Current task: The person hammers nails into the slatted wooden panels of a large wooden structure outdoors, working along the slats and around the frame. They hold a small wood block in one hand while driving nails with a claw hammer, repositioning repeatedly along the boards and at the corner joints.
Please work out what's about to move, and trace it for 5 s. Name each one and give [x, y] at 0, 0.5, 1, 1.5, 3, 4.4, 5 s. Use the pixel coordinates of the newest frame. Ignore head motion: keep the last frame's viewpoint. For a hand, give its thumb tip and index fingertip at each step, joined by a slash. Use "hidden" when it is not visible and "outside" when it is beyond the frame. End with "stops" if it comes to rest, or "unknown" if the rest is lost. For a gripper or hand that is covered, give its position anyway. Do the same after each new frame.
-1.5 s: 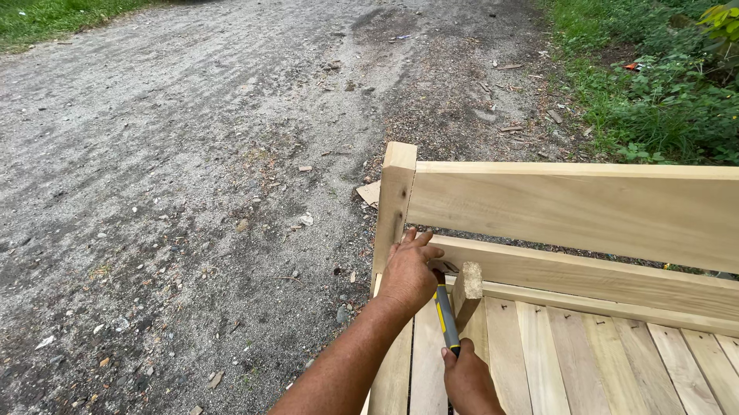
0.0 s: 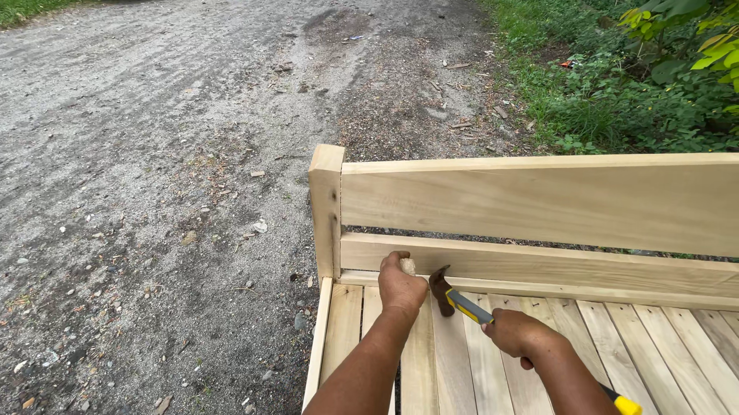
claw hammer with yellow and grey handle: [485, 319] [477, 311] [479, 309] [477, 308] [483, 310] [479, 312] [478, 336]
small wood block: [409, 271] [410, 301] [409, 258] [410, 275] [409, 336] [395, 265] [403, 272]
left hand: [417, 280]/[405, 251] [417, 313]/[415, 292] [416, 260]/[409, 248] [421, 282]/[412, 261] [426, 383]/[435, 373] [413, 278]/[402, 250] [429, 278]/[405, 245]
right hand: [488, 323]/[497, 332] [477, 317]/[497, 331] [480, 317]/[501, 330] [477, 316]/[494, 328] [482, 319]/[506, 334] [478, 319]/[496, 331] [475, 347]/[488, 364]

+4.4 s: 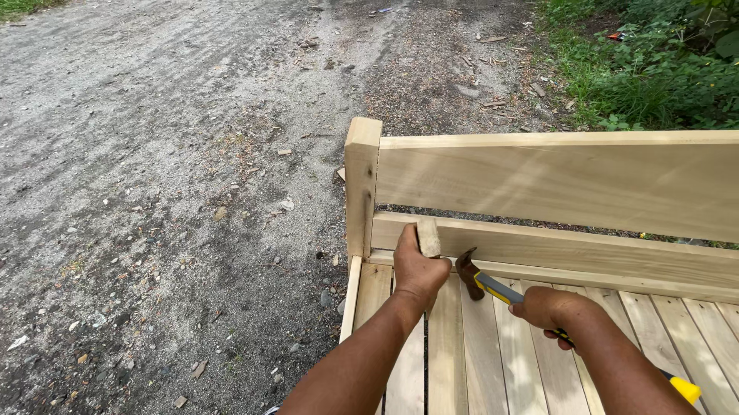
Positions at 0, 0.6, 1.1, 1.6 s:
claw hammer with yellow and grey handle: [514, 299] [511, 323] [494, 343] [494, 338]
small wood block: [430, 247] [439, 254] [445, 272] [451, 271]
left hand: [448, 260]/[437, 232] [466, 261]/[441, 226] [466, 281]/[450, 242] [470, 282]/[454, 247]
right hand: [513, 306]/[532, 319] [508, 334]/[521, 352] [484, 353]/[498, 369] [486, 353]/[499, 370]

